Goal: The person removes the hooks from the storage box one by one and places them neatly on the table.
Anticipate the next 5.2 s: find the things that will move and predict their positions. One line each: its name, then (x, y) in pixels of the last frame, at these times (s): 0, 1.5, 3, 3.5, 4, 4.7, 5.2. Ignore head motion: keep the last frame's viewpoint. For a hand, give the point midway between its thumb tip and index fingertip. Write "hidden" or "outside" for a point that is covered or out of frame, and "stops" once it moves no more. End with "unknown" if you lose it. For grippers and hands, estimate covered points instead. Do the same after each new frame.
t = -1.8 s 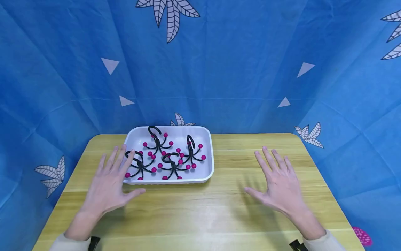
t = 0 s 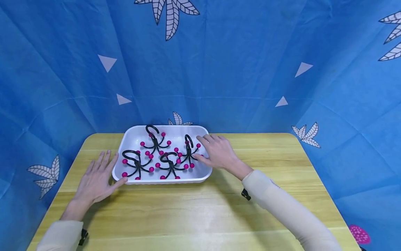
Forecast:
black multi-prong hook with pink ball tips: (189, 150) (189, 150) (191, 148) (192, 144) (196, 140) (207, 134) (218, 132)
right hand: (197, 146) (192, 138) (193, 139) (195, 135) (202, 130) (214, 124) (225, 121)

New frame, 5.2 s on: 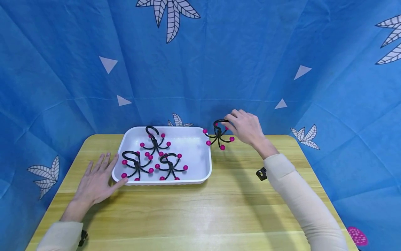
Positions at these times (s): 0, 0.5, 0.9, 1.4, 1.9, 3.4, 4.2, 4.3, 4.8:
black multi-prong hook with pink ball tips: (218, 133) (222, 134) (223, 138) stops
right hand: (225, 123) (229, 124) (229, 127) (228, 130) (229, 130) (217, 127) (197, 138) (194, 141) (180, 154)

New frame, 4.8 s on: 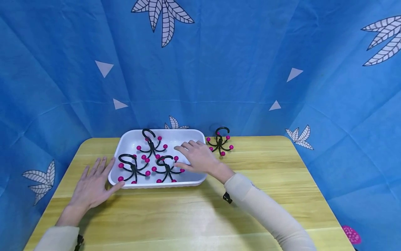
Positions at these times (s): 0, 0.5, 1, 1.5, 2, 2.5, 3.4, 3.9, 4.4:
black multi-prong hook with pink ball tips: (167, 169) (167, 169) (167, 169) (167, 169) (168, 170) (170, 169) (173, 163) (182, 157) (191, 154)
right hand: (176, 156) (166, 160) (164, 161) (164, 161) (166, 160) (168, 160) (174, 155) (182, 150) (192, 147)

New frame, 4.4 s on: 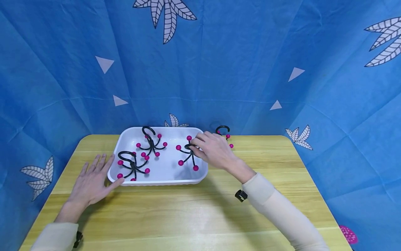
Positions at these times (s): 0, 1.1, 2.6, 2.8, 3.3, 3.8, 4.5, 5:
black multi-prong hook with pink ball tips: (191, 153) (223, 151) (246, 146) (247, 144) (247, 141) stops
right hand: (193, 146) (227, 143) (251, 138) (252, 137) (251, 133) (249, 131) (249, 130) (246, 127)

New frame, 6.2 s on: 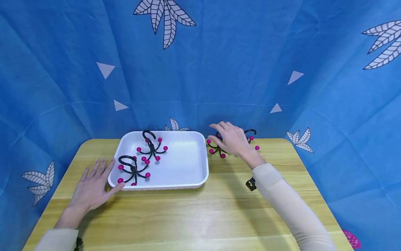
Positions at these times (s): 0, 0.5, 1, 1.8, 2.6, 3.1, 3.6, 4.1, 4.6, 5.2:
black multi-prong hook with pink ball tips: (151, 146) (151, 146) (151, 146) (151, 146) (152, 147) (153, 146) (158, 149) (159, 147) (166, 144) (180, 144)
right hand: (211, 132) (190, 133) (174, 133) (157, 135) (151, 135) (152, 135) (155, 138) (158, 135) (166, 133) (182, 134)

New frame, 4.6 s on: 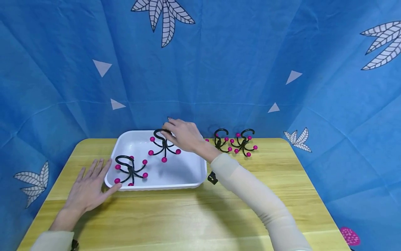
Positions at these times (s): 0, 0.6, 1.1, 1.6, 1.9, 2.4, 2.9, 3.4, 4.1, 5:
black multi-prong hook with pink ball tips: (164, 144) (179, 144) (190, 146) (204, 152) (213, 155) (221, 162) (224, 167) (223, 170) stops
right hand: (164, 133) (180, 133) (194, 137) (209, 143) (218, 145) (228, 152) (231, 158) (230, 160) (230, 160) (214, 156)

